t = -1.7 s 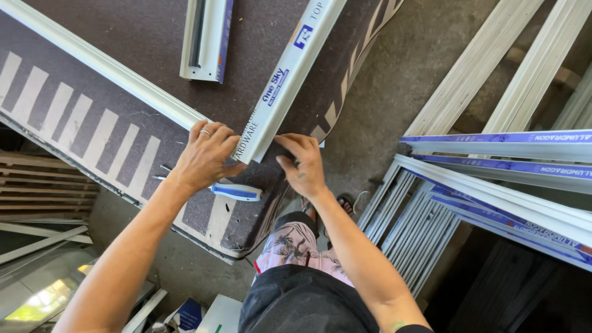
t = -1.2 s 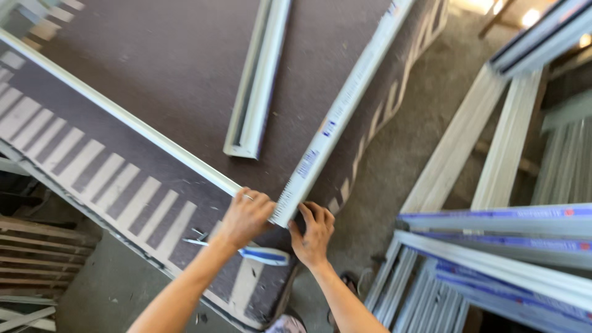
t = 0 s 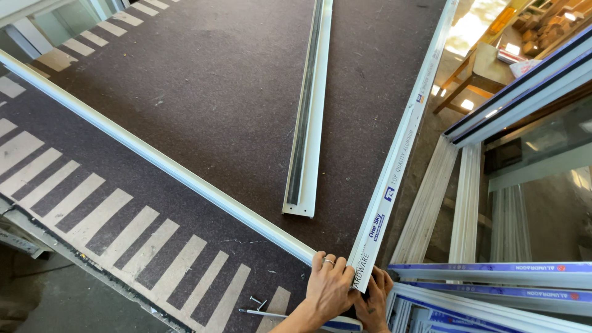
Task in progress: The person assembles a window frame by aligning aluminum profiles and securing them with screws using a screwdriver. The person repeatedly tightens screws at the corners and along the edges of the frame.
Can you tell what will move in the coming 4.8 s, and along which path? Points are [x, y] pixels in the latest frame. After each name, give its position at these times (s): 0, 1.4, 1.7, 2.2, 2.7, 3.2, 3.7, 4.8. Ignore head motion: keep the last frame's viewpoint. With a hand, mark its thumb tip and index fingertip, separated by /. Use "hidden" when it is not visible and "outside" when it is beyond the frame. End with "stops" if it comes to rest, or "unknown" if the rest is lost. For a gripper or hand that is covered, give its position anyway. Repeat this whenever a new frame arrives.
blue and white screwdriver: [329, 323] [329, 323] [319, 332] outside outside outside outside outside
plain white aluminum profile: [157, 157] [225, 210] [225, 210] [225, 210] [225, 210] [225, 210] [225, 210] [220, 225]
aluminum profile with One Sky label: [407, 134] [385, 228] stops
small silver screw: [262, 304] [262, 304] [250, 299] [280, 303] [323, 316] [327, 311] [343, 302] [351, 300]
left hand: [356, 291]/[345, 278] [343, 299]/[335, 259] [245, 298]/[236, 293] [271, 304]/[269, 290] [305, 313]/[305, 308] [317, 311]/[309, 302] [303, 316]/[286, 292] [295, 297]/[284, 276]
right hand: [352, 285]/[357, 267] outside/[349, 308] outside/[323, 318] outside outside outside outside outside

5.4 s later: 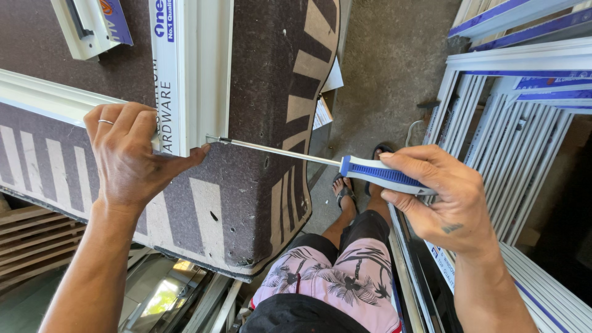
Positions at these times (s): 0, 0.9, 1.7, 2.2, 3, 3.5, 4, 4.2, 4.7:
blue and white screwdriver: [346, 166] [364, 153] [451, 114] [500, 96] [530, 84] [497, 90] [474, 99] [492, 86] [460, 80]
plain white aluminum profile: [60, 102] [67, 97] [176, 84] [174, 74] [250, 20] [254, 20] [248, 23] [243, 28] [221, 14]
aluminum profile with One Sky label: [191, 74] [165, 108] [218, 54] outside outside outside outside outside outside
small silver screw: [214, 139] [227, 133] [316, 84] [371, 58] hidden hidden hidden hidden hidden
left hand: [205, 147]/[163, 136] [218, 138]/[180, 122] [231, 93]/[227, 79] [260, 66]/[256, 67] [304, 24]/outside [306, 36]/outside [302, 30]/outside [303, 32]/[291, 4] [286, 21]/[281, 9]
right hand: [382, 192]/[383, 159] [408, 161]/[404, 146] [532, 121]/[522, 121] [582, 110]/[572, 93] outside/[588, 104] [548, 130]/[567, 105] [527, 131]/[529, 112] [547, 124]/[544, 96] [480, 128]/[509, 82]

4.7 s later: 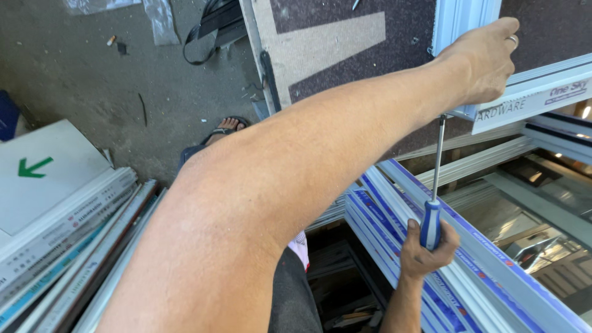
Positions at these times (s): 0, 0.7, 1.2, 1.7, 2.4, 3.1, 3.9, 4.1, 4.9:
blue and white screwdriver: [433, 203] [439, 192] [440, 188] [449, 184] [445, 180] [445, 177] [442, 182] [440, 180] [431, 182]
plain white aluminum profile: [462, 20] outside outside outside outside outside outside outside outside
aluminum profile with One Sky label: [535, 96] [582, 73] outside outside outside outside outside outside outside
left hand: [458, 90]/[463, 82] [461, 68]/[465, 59] [477, 62]/[479, 59] [482, 58]/[483, 54] [481, 53]/[480, 46] [479, 58]/[480, 55] [484, 56]/[479, 51] [475, 54]/[470, 52] [482, 57]/[475, 54]
right hand: [418, 226]/[432, 219] [453, 205]/[430, 196] [459, 207]/[433, 199] [451, 202]/[433, 190] [443, 202]/[438, 189] [432, 199]/[440, 188] [416, 215]/[423, 206] [416, 202]/[427, 198] [404, 206]/[415, 199]

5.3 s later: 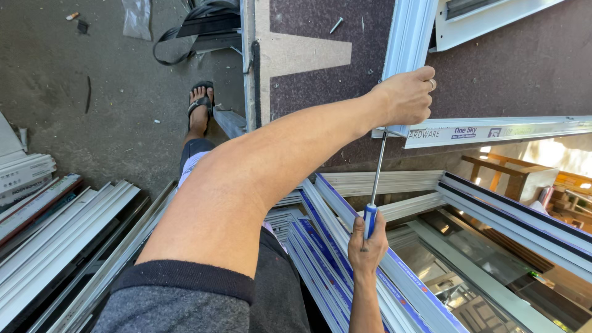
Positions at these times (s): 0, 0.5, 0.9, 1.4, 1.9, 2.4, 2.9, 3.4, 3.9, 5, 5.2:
blue and white screwdriver: [371, 206] [368, 205] [364, 207] [365, 210] [363, 219] [369, 225] [336, 226] [336, 233] [361, 250] [379, 261] [382, 252]
plain white aluminum profile: [409, 42] [408, 41] [406, 37] [406, 38] [412, 16] [415, 17] [416, 54] stops
small silver screw: [336, 25] [336, 25] [336, 25] [336, 25] [336, 25] [336, 25] [347, 78] [357, 124] [366, 165] [384, 162] [395, 155]
left hand: [398, 112]/[397, 109] [399, 109]/[399, 105] [403, 108]/[400, 106] [396, 113]/[393, 111] [403, 97]/[402, 97] [403, 102]/[403, 102] [347, 12]/[342, 1] [325, 24]/[330, 10] [370, 171]/[373, 166] [385, 166]/[390, 162] [396, 163]/[397, 159]
right hand: [357, 218]/[366, 217] [344, 221]/[356, 215] [353, 232]/[349, 220] [353, 238]/[352, 226] [343, 229]/[356, 224] [350, 250]/[355, 244] [313, 237]/[320, 233] [314, 247]/[323, 239] [339, 265]/[350, 253] [378, 281]/[375, 262] [375, 271]/[380, 256]

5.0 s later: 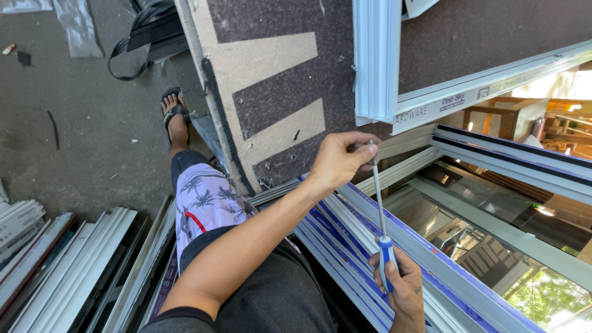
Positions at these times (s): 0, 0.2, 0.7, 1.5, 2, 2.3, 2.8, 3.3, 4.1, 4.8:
blue and white screwdriver: [385, 239] [386, 230] [400, 223] [407, 214] [392, 217] [390, 215] [390, 214] [389, 212] [380, 211] [373, 208]
plain white aluminum profile: [376, 60] [376, 60] [376, 60] [376, 60] [374, 20] [375, 18] [373, 12] [374, 19] [377, 19] [381, 14]
small silver screw: [372, 145] [382, 134] [393, 129] [394, 130] [391, 131] [386, 133] [385, 132] [387, 130] [381, 126] hidden
left hand: [374, 147]/[378, 141] [385, 141]/[385, 135] [395, 134]/[398, 131] [397, 134]/[399, 128] [374, 94]/[402, 77] [361, 126]/[392, 81] [375, 130]/[393, 79] [378, 128]/[393, 79] [366, 123]/[387, 77] [362, 122]/[380, 80]
right hand: [386, 259]/[381, 240] [382, 251]/[385, 234] [394, 239]/[402, 224] [404, 232]/[411, 216] [378, 235]/[395, 224] [384, 233]/[396, 221] [391, 233]/[393, 218] [388, 233]/[395, 221] [396, 236]/[378, 221] [374, 231]/[381, 218]

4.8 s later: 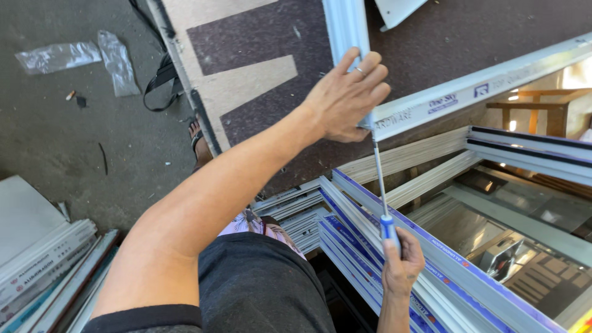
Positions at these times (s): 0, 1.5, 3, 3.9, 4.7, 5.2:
blue and white screwdriver: [387, 217] [421, 261] [376, 254] [375, 217] [380, 211] [393, 206]
plain white aluminum profile: [347, 32] [380, 44] [324, 47] [340, 44] [354, 32] [356, 26]
left hand: [361, 131]/[373, 90] [388, 138]/[397, 118] [349, 140]/[351, 128] [349, 96]/[356, 94] [376, 78]/[372, 79] [373, 78]/[373, 77]
right hand: [388, 241]/[396, 228] [419, 277]/[419, 263] [383, 255]/[365, 253] [374, 226]/[377, 213] [389, 215]/[370, 208] [382, 221]/[398, 206]

